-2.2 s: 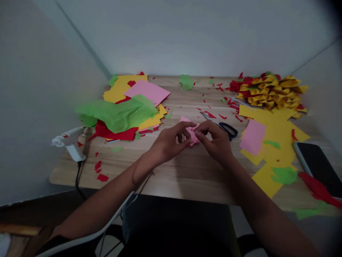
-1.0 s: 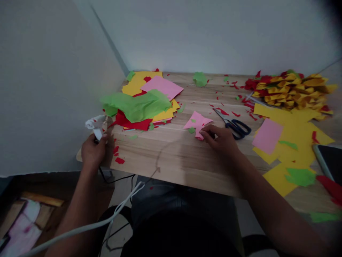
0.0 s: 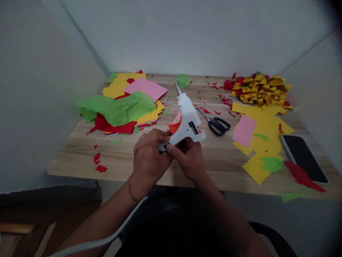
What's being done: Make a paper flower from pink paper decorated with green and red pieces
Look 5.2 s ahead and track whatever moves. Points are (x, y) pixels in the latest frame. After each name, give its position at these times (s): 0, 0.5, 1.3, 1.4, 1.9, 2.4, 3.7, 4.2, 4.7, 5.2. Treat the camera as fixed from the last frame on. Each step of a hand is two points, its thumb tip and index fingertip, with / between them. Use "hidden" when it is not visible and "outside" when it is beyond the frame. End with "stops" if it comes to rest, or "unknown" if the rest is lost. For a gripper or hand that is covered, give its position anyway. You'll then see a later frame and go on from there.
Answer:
white hot glue gun: (186, 120) (228, 123) (204, 129) (204, 129) (204, 129) (206, 130) (206, 130) (209, 129) stops
left hand: (167, 145)/(165, 141) (170, 112)/(167, 124) (182, 131)/(186, 130) stops
right hand: (164, 146)/(166, 141) (227, 129)/(215, 133) (196, 137)/(215, 149) (197, 138)/(214, 149) (198, 137)/(214, 149) (199, 138)/(216, 150) (199, 138)/(216, 150) (202, 136)/(216, 148) stops

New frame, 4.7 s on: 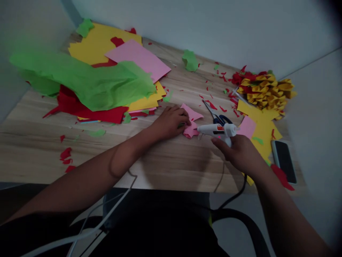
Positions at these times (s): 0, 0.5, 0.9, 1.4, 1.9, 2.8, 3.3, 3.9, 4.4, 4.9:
white hot glue gun: (220, 130) (219, 129) (220, 129) (249, 130) (185, 105) outside outside outside stops
left hand: (186, 127)/(189, 126) (187, 126)/(189, 126) (186, 127)/(189, 126) (186, 124)/(189, 122) (166, 137)/(160, 133) outside/(2, 151) (25, 148)/(18, 150) outside (169, 118)/(156, 121) (177, 113)/(180, 109)
right hand: (211, 138)/(225, 152) (211, 138)/(227, 152) (211, 137)/(228, 152) (238, 134)/(231, 147) (164, 133)/(171, 104) (148, 149)/(141, 139) (179, 138)/(172, 131) (213, 114)/(210, 109) (199, 118)/(196, 118) (196, 118)/(191, 116)

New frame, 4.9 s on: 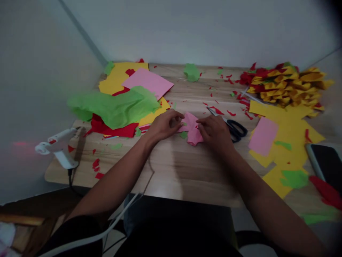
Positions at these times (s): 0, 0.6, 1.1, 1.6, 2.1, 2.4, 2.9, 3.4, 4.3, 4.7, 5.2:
small green paper leaf: (183, 122) (183, 122) (183, 122) (187, 123) (189, 124) (193, 120) (192, 121) (196, 139) stops
left hand: (180, 124)/(182, 119) (183, 121)/(185, 122) (178, 114)/(179, 116) (183, 122)/(186, 122) (183, 124)/(188, 118) (186, 124)/(190, 123) (191, 121)/(188, 121) (186, 129)/(186, 127) (189, 134)/(189, 133) (185, 134)/(190, 136) (185, 134)/(190, 136)
right hand: (198, 126)/(194, 125) (196, 130)/(193, 127) (198, 128)/(194, 126) (198, 127)/(193, 126) (197, 124)/(193, 120) (197, 123)/(193, 119) (194, 123)/(195, 123) (198, 135)/(200, 139) (198, 139)/(195, 136) (203, 138)/(194, 141) (202, 138)/(194, 142)

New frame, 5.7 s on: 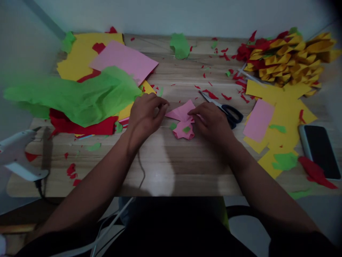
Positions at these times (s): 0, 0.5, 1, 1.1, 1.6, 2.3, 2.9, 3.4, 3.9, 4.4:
small green paper leaf: (173, 126) (174, 126) (181, 121) (183, 120) (183, 122) (183, 120) (183, 123) (183, 127) (183, 128) (182, 130)
left hand: (167, 107)/(168, 107) (176, 127)/(174, 125) (182, 126)/(180, 121) (183, 125)/(181, 118) (184, 124)/(181, 113) (181, 118)/(177, 110) (182, 124)/(181, 113) (178, 121)/(178, 119) (182, 127)/(178, 128) (179, 126)/(180, 125)
right hand: (195, 118)/(186, 117) (194, 118)/(187, 116) (190, 119)/(185, 117) (187, 120)/(185, 119) (184, 122)/(187, 125) (187, 120)/(189, 124) (185, 123)/(186, 124) (184, 127)/(184, 128) (184, 124)/(184, 123) (186, 128)/(181, 126)

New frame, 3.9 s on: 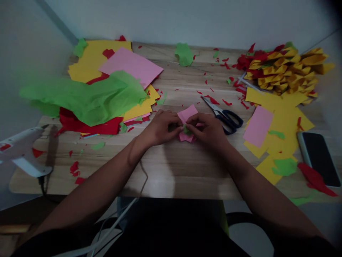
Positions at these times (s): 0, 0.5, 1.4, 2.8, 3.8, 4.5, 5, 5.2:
left hand: (184, 129)/(180, 130) (182, 128)/(182, 128) (182, 129)/(182, 124) (180, 129)/(183, 128) (181, 133)/(184, 132) (179, 130)/(183, 131) (179, 128)/(183, 127) (181, 125)/(179, 123)
right hand: (186, 127)/(186, 126) (188, 130)/(183, 128) (186, 129)/(183, 127) (194, 129)/(183, 134) (198, 129)/(190, 132) (199, 128)/(190, 130) (199, 124)/(190, 122) (197, 112)/(200, 114)

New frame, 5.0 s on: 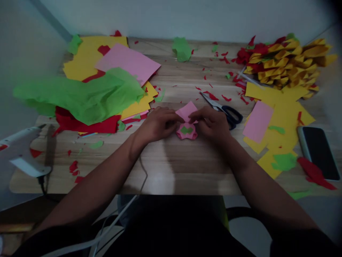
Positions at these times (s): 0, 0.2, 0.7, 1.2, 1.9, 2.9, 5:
dark-handled scissors: (224, 112) (224, 112) (224, 112) (215, 109) hidden (226, 143) (243, 159)
large green tissue paper sheet: (82, 96) (82, 96) (82, 96) (84, 99) (80, 122) (126, 156) (126, 156)
left hand: (178, 125)/(181, 124) (180, 122)/(178, 120) (167, 101)/(156, 112) (110, 122)/(103, 111) (103, 140)/(104, 131) outside unknown
right hand: (197, 121)/(189, 119) (196, 109)/(198, 111) (203, 105)/(203, 113) (223, 120)/(218, 113) unknown

